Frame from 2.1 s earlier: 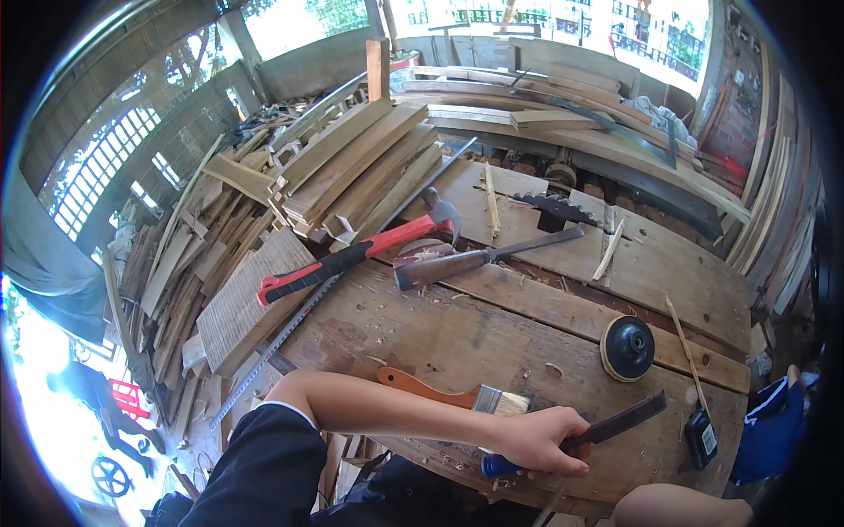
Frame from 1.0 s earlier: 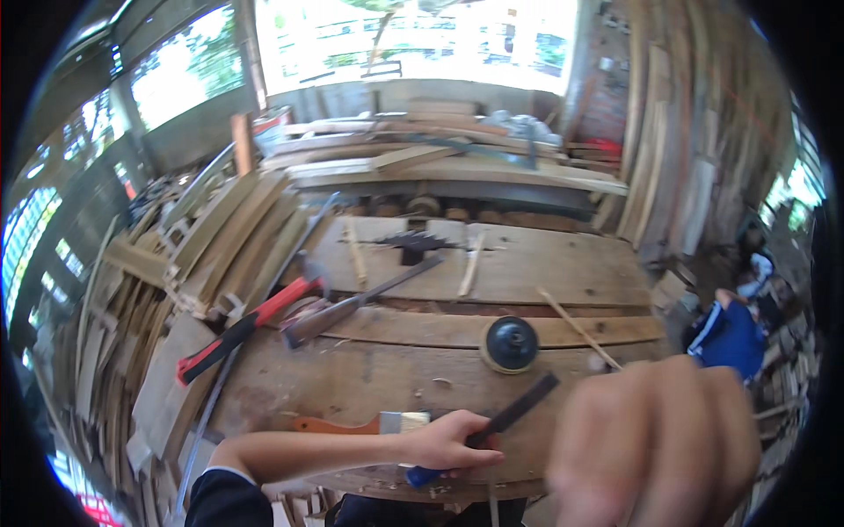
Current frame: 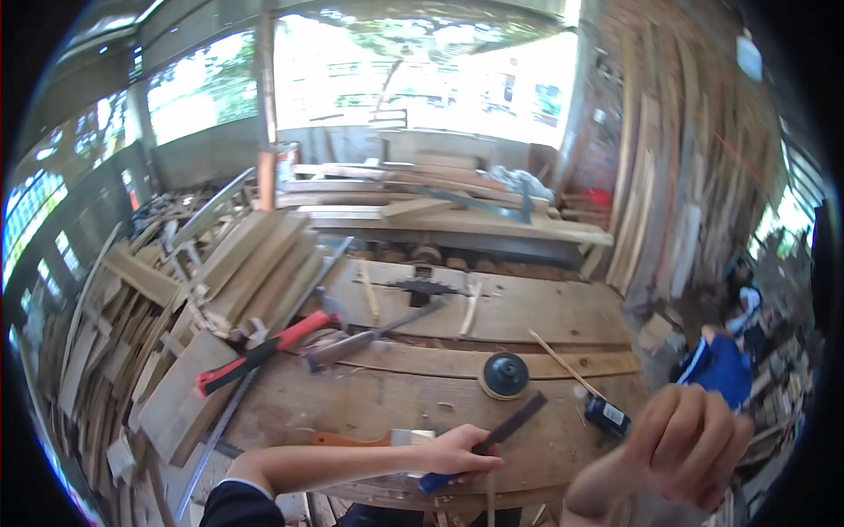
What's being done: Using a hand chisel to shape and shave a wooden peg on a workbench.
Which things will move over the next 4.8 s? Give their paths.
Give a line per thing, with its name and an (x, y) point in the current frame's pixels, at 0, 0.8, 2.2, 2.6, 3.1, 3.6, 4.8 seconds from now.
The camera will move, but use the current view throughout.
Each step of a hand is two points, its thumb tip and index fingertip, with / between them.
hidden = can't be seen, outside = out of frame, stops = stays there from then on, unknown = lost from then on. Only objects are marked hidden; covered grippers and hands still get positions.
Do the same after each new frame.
blue-handled steel chisel: (487, 443) (488, 439) (499, 460) (476, 444) outside outside outside
thin wooden peg stick: (491, 506) (497, 507) hidden outside outside outside outside
left hand: (502, 462)/(492, 465) (512, 454)/(494, 456) (516, 455)/(502, 470) (487, 443)/(476, 471) outside outside outside
right hand: (712, 492)/(692, 476) (491, 508)/(500, 510) unknown

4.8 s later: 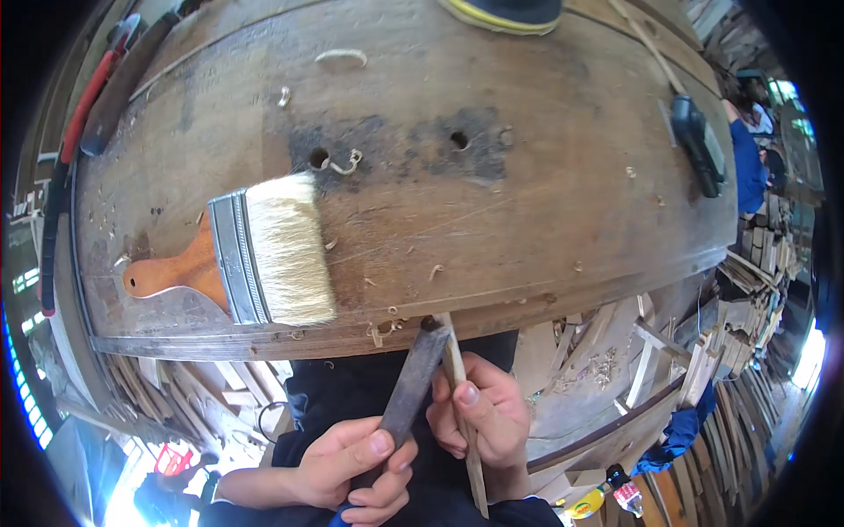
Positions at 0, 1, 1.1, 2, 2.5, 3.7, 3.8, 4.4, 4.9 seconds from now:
blue-handled steel chisel: (394, 428) (434, 435) (434, 433) (433, 425) (409, 437) (402, 423) (410, 413) (381, 448) (395, 452)
thin wooden peg stick: (468, 416) (493, 403) (494, 404) (468, 424) (460, 409) (437, 436) (437, 429) (451, 428) (449, 413)
left hand: (379, 434)/(395, 471) (423, 437)/(432, 476) (425, 438)/(435, 474) (427, 439)/(455, 459) (403, 439)/(416, 471) (400, 428)/(413, 452) (410, 418)/(421, 439) (386, 435)/(404, 457) (391, 446)/(404, 482)
right hand: (470, 385)/(439, 393) (512, 373)/(475, 392) (514, 372)/(475, 393) (461, 373)/(434, 396) (477, 351)/(452, 401) (447, 366)/(429, 410) (448, 361)/(428, 405) (451, 365)/(422, 381) (454, 368)/(427, 385)

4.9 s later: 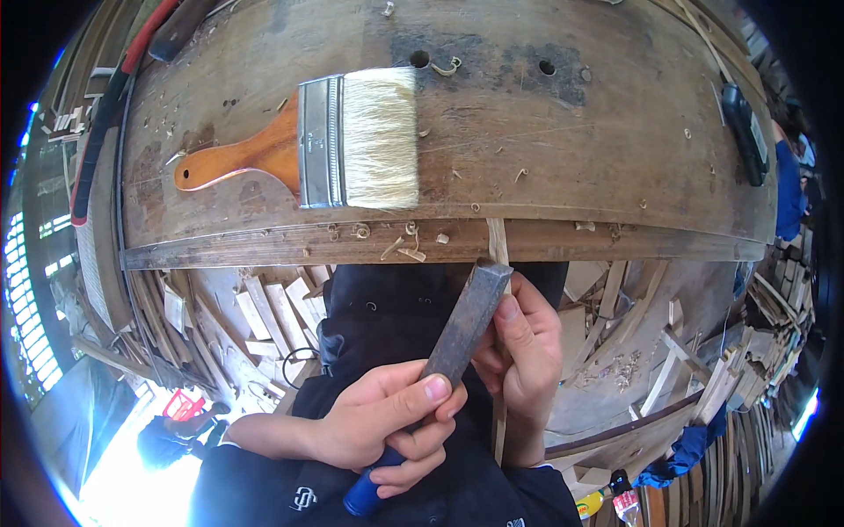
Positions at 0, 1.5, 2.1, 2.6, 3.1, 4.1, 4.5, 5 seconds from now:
blue-handled steel chisel: (438, 382) (453, 354) (456, 367) (477, 349) (421, 351) (442, 369) (444, 369) (482, 343)
thin wooden peg stick: (502, 345) (504, 330) (499, 337) (501, 357) (478, 385) (508, 359) (509, 353) (524, 349)
left hand: (436, 374)/(441, 420) (452, 352)/(455, 404) (449, 370)/(448, 424) (469, 351)/(473, 408) (442, 322)/(442, 361) (438, 357)/(446, 397) (437, 360)/(449, 399) (483, 338)/(498, 373)
right hand: (515, 294)/(482, 312) (528, 291)/(484, 333) (523, 282)/(468, 294) (527, 293)/(476, 299) (475, 300)/(458, 326) (515, 285)/(486, 307) (521, 291)/(488, 325) (540, 287)/(490, 298)

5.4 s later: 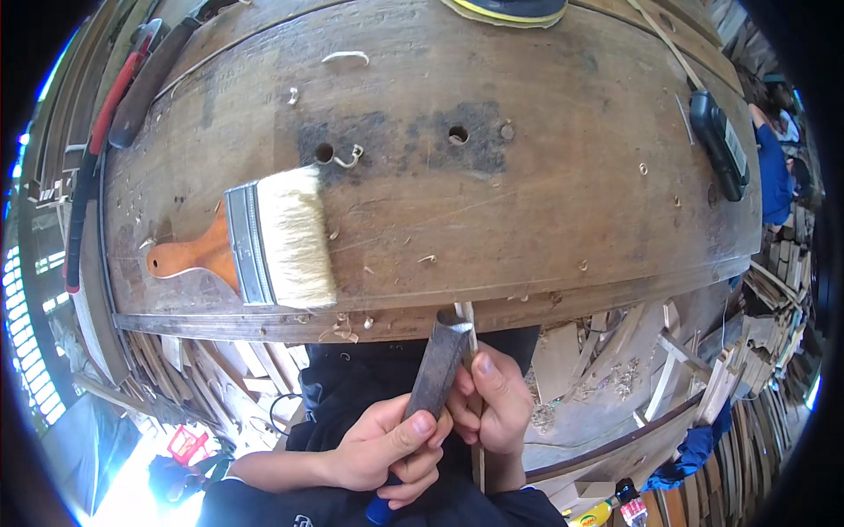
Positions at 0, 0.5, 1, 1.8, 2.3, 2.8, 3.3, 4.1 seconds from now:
blue-handled steel chisel: (423, 415) (429, 420) (425, 422) (413, 413) (409, 428) (444, 438) (421, 437) (419, 424)
thin wooden peg stick: (475, 399) (473, 396) (475, 390) (462, 393) (462, 402) (452, 396) stops
left hand: (419, 412)/(428, 446) (425, 416)/(432, 454) (422, 426)/(423, 464) (414, 419)/(415, 451) (413, 421)/(419, 458) (451, 441)/(476, 462) (421, 431)/(439, 463) (417, 427)/(424, 465)
right hand: (492, 347)/(461, 390) (492, 353)/(450, 383) (497, 345)/(459, 384) (475, 347)/(427, 364) (467, 352)/(441, 358) (482, 359)/(423, 359) (492, 351)/(429, 356) (468, 365)/(426, 348)

